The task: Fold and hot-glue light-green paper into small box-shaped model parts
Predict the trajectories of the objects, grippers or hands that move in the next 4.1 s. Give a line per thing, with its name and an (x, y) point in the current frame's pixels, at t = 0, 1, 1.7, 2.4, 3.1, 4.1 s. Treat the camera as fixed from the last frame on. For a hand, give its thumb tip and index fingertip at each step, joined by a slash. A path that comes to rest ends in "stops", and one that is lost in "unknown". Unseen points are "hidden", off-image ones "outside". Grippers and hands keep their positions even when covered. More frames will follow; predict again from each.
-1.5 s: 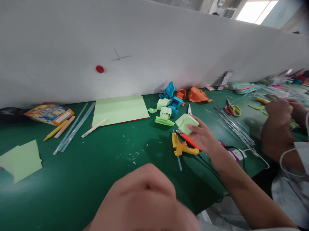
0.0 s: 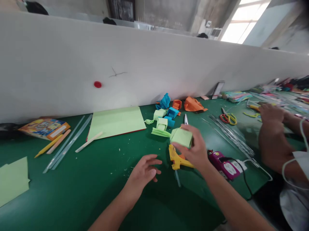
light-green folded paper box: (182, 137) (181, 118) (180, 125) stops
crumpled light-green paper scrap: (149, 121) (149, 121) (149, 121) (146, 123) (145, 153) (146, 175)
left hand: (155, 168)/(156, 158) (141, 163)/(146, 163) (143, 164)/(148, 165) (142, 168)/(149, 169) (141, 165)/(140, 153) (141, 173)/(147, 174)
right hand: (174, 141)/(182, 126) (182, 110)/(185, 108) (183, 131)/(183, 137) (144, 124)/(145, 120) (147, 157)/(145, 148) (144, 179)/(143, 172)

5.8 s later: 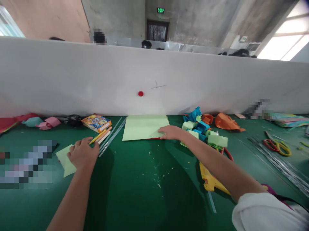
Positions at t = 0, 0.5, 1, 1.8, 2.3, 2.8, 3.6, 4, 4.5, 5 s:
light-green paper sheet: (146, 128) (147, 134) (148, 166) (147, 130) (139, 173) (146, 170) (158, 166) (156, 158) (159, 153) (153, 155)
light-green paper sheet: hidden hidden (149, 136) (148, 126) (150, 129) stops
left hand: (95, 141)/(91, 139) (108, 137)/(109, 134) (126, 145)/(127, 140) (119, 160)/(122, 157) (111, 153)/(116, 150) (110, 151)/(120, 150) (121, 154)/(126, 156) (119, 155)/(125, 154) (131, 171)/(136, 166) (149, 185)/(154, 168)
right hand: (160, 137)/(158, 133) (166, 145)/(165, 148) (177, 174)/(173, 176) (157, 150)/(162, 150) (168, 201)/(165, 200) (171, 191)/(167, 193) (150, 215)/(152, 206) (145, 192)/(146, 195) (164, 158)/(166, 163) (163, 153)/(165, 158)

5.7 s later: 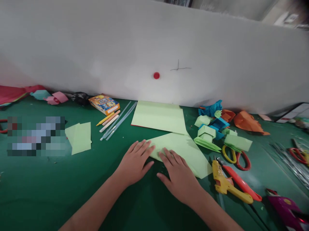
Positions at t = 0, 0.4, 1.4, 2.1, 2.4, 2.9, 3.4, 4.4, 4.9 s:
left hand: (153, 161)/(155, 148) (147, 156)/(152, 147) (142, 153)/(146, 150) (158, 178)/(163, 160) (157, 178)/(161, 160) (154, 181)/(155, 158) (139, 165)/(139, 149) (147, 172)/(158, 160) (145, 172)/(158, 160)
right hand: (160, 171)/(159, 153) (161, 163)/(162, 149) (163, 166)/(162, 153) (162, 167)/(162, 152) (163, 167)/(163, 152) (161, 168)/(163, 151) (161, 169)/(164, 152) (182, 194)/(186, 166) (189, 197)/(193, 172)

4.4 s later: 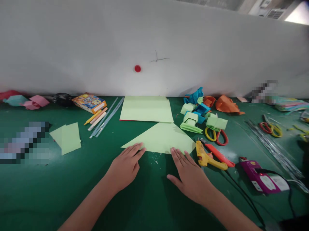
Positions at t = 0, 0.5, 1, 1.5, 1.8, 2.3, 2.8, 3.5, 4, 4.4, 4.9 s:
light-green paper sheet: (161, 139) (161, 139) (159, 151) (162, 149) (150, 159) stops
orange-red utility knife: (218, 153) (218, 153) (218, 153) (215, 151) (215, 149) (186, 150) (148, 152) (152, 146) stops
left hand: (136, 160)/(146, 149) (135, 161)/(146, 149) (138, 172)/(139, 174) (158, 171)/(166, 165) (159, 170)/(163, 160) (158, 173)/(166, 163) (159, 178)/(164, 164) stops
right hand: (168, 173)/(170, 149) (174, 174)/(177, 154) (196, 166)/(188, 160) (219, 153)/(215, 146) (218, 153)/(214, 143) unknown

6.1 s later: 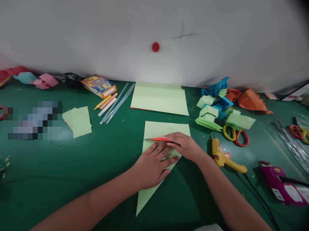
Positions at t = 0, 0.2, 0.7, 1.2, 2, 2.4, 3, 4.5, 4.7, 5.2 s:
orange-red utility knife: (162, 140) (162, 140) (164, 139) (165, 140) (166, 140) (168, 139) (170, 139) (177, 139) (178, 139) (180, 138)
left hand: (172, 171)/(179, 157) (171, 171)/(178, 157) (172, 171)/(178, 157) (151, 143)/(153, 129) (150, 145)/(155, 133) stops
right hand: (169, 142)/(160, 138) (169, 142)/(160, 138) (170, 142)/(162, 138) (170, 143)/(163, 137) (171, 143)/(163, 137) (173, 141)/(165, 137) (175, 141)/(167, 137) (182, 141)/(174, 137) (183, 141)/(176, 137) (187, 140)/(178, 137)

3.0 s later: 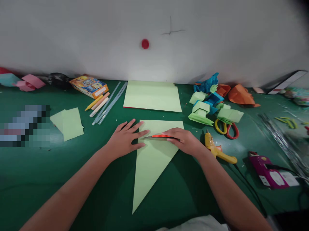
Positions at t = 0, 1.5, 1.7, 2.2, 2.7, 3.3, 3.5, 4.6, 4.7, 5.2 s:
orange-red utility knife: (164, 136) (170, 136) (171, 136) (173, 135) (175, 136) (177, 135) (178, 135) (183, 136) (184, 135) (186, 136)
right hand: (168, 139)/(161, 134) (175, 138)/(167, 134) (176, 138)/(169, 135) (179, 137)/(171, 134) (182, 137)/(173, 134) (185, 137)/(176, 134) (186, 138)/(177, 133) (191, 138)/(182, 134) (192, 138)/(182, 134) (193, 138)/(184, 134)

